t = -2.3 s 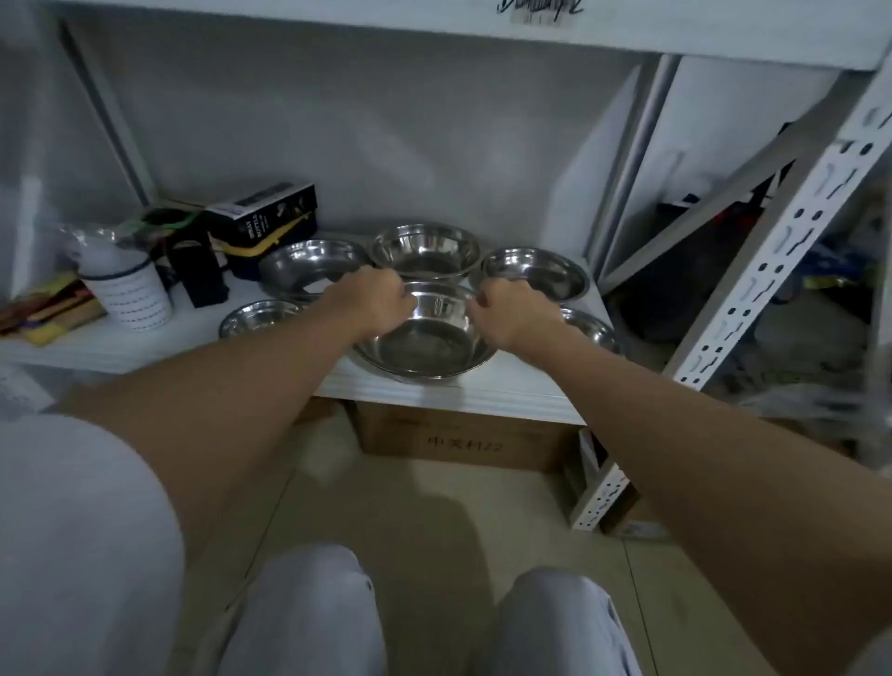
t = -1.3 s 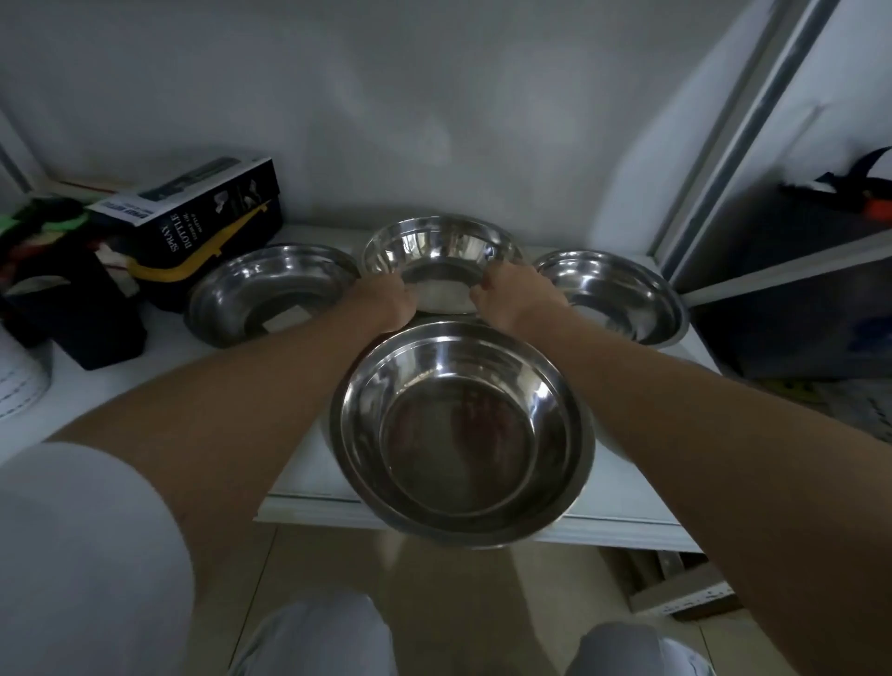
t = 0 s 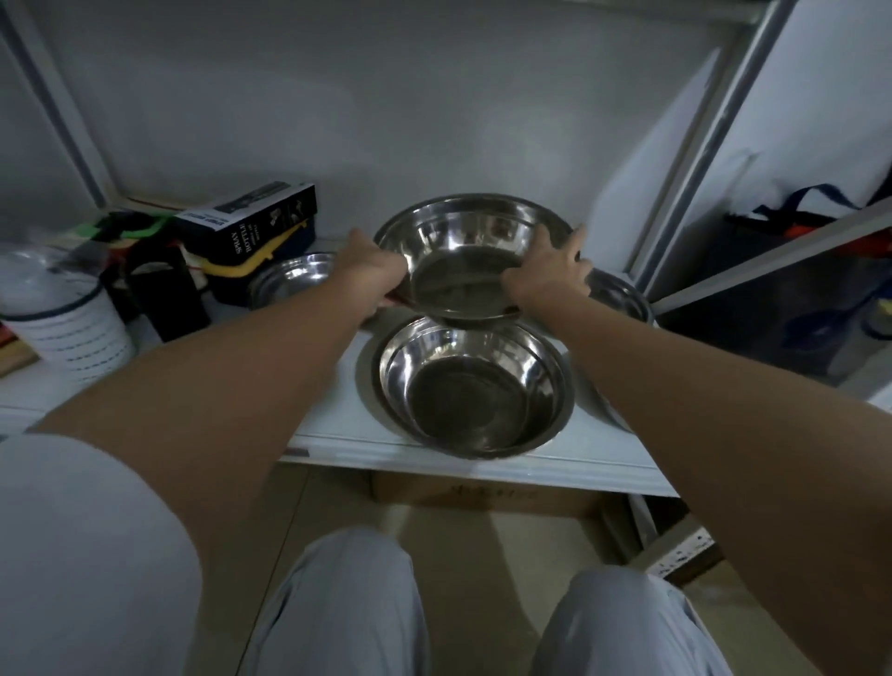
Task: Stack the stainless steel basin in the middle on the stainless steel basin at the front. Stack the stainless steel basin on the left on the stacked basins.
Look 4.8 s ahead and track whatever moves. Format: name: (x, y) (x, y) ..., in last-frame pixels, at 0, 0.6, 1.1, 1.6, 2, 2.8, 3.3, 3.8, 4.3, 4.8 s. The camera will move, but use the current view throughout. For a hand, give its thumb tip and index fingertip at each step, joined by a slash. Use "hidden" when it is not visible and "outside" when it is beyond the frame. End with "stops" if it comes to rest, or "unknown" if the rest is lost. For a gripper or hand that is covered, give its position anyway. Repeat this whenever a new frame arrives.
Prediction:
large stainless steel basin: (471, 259) (475, 336) (469, 378) (473, 390) stops
shallow steel basin with white label: (294, 280) (294, 280) (294, 280) (294, 280) (325, 288) (395, 244) (383, 226) (466, 236) (455, 265) (454, 274)
shallow stainless steel basin: (615, 298) (615, 298) (615, 298) (615, 298) (587, 298) (563, 280) (460, 265) (469, 278) (469, 278) hidden
left hand: (408, 269)/(387, 251) (403, 318)/(396, 323) (376, 348)/(375, 355) (349, 318)/(329, 306) (359, 319)/(358, 319) (404, 269)/(412, 266) (390, 260)/(397, 255) (466, 262)/(476, 255) (408, 277)/(392, 276) (400, 285)/(393, 292)
right hand: (511, 279)/(535, 233) (533, 328)/(564, 304) (505, 354)/(545, 344) (508, 326)/(526, 301) (527, 309)/(534, 291) (532, 290)/(527, 285) (426, 301)/(426, 304) (509, 250)/(507, 246) (501, 274)/(508, 275) (507, 287)/(507, 288)

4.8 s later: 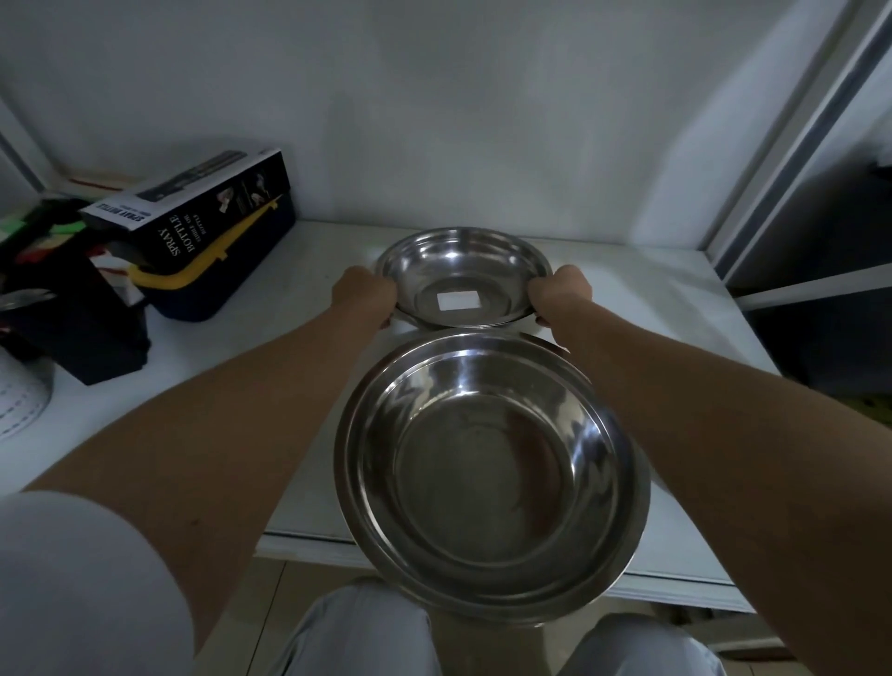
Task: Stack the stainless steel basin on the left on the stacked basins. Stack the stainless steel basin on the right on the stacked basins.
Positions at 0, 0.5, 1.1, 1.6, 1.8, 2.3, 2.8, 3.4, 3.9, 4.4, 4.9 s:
shallow steel basin with white label: (463, 277) (471, 250) (497, 400) (519, 521) (522, 519) (515, 497) stops
small steel bowl with red sticker: (736, 399) (736, 399) (736, 399) (736, 399) (736, 399) (736, 399) (736, 399) (705, 418) (710, 384) (482, 389) (478, 406)
left hand: (391, 291)/(384, 297) (390, 258)/(378, 252) (373, 356)/(364, 372) (383, 423)/(378, 445) (392, 423)/(383, 441) (425, 405)/(435, 383) (433, 388)/(440, 386) (714, 419)/(712, 400) (687, 386)/(673, 369) (418, 393)/(409, 387) (400, 414)/(398, 423)
right hand: (539, 289)/(540, 290) (561, 254)/(569, 250) (634, 343)/(632, 334) (635, 446)/(638, 457) (626, 458)/(640, 448) (681, 438)/(668, 429) (694, 429)/(675, 420) (861, 461)/(859, 442) (891, 434)/(884, 424) (587, 431)/(588, 416) (540, 423)/(551, 404)

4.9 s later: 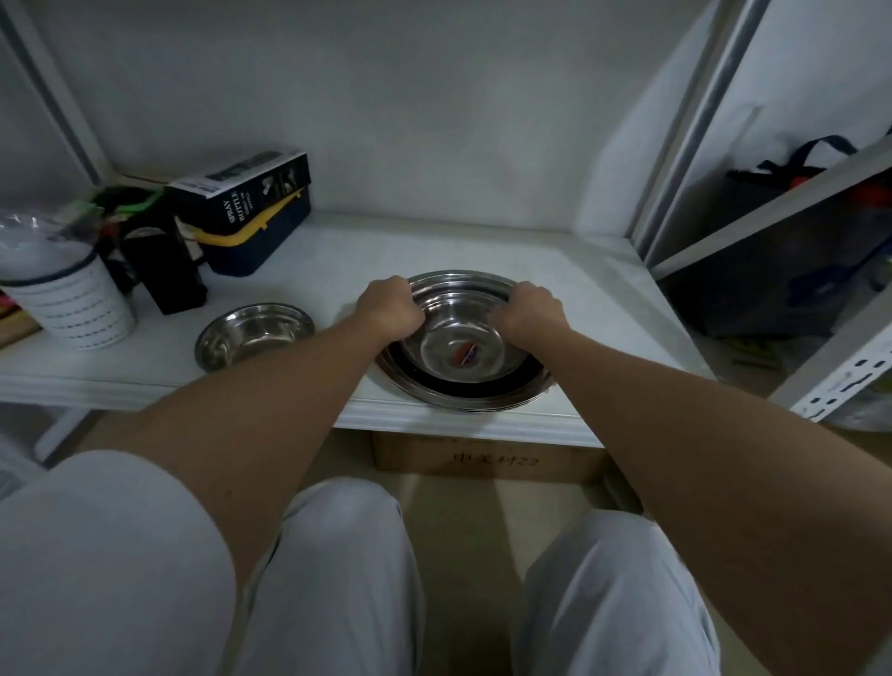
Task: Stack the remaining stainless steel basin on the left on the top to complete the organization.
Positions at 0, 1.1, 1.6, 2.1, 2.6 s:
smallest stainless steel bowl: (254, 337) (301, 285) (481, 280) (468, 331) (468, 333)
left hand: (411, 313)/(408, 322) (263, 265)/(257, 271) (454, 266)/(442, 270) (445, 323)/(434, 324) (445, 320)/(435, 316)
right hand: (503, 312)/(511, 309) (327, 268)/(336, 264) (512, 266)/(514, 264) (487, 318)/(483, 319) (493, 315)/(488, 312)

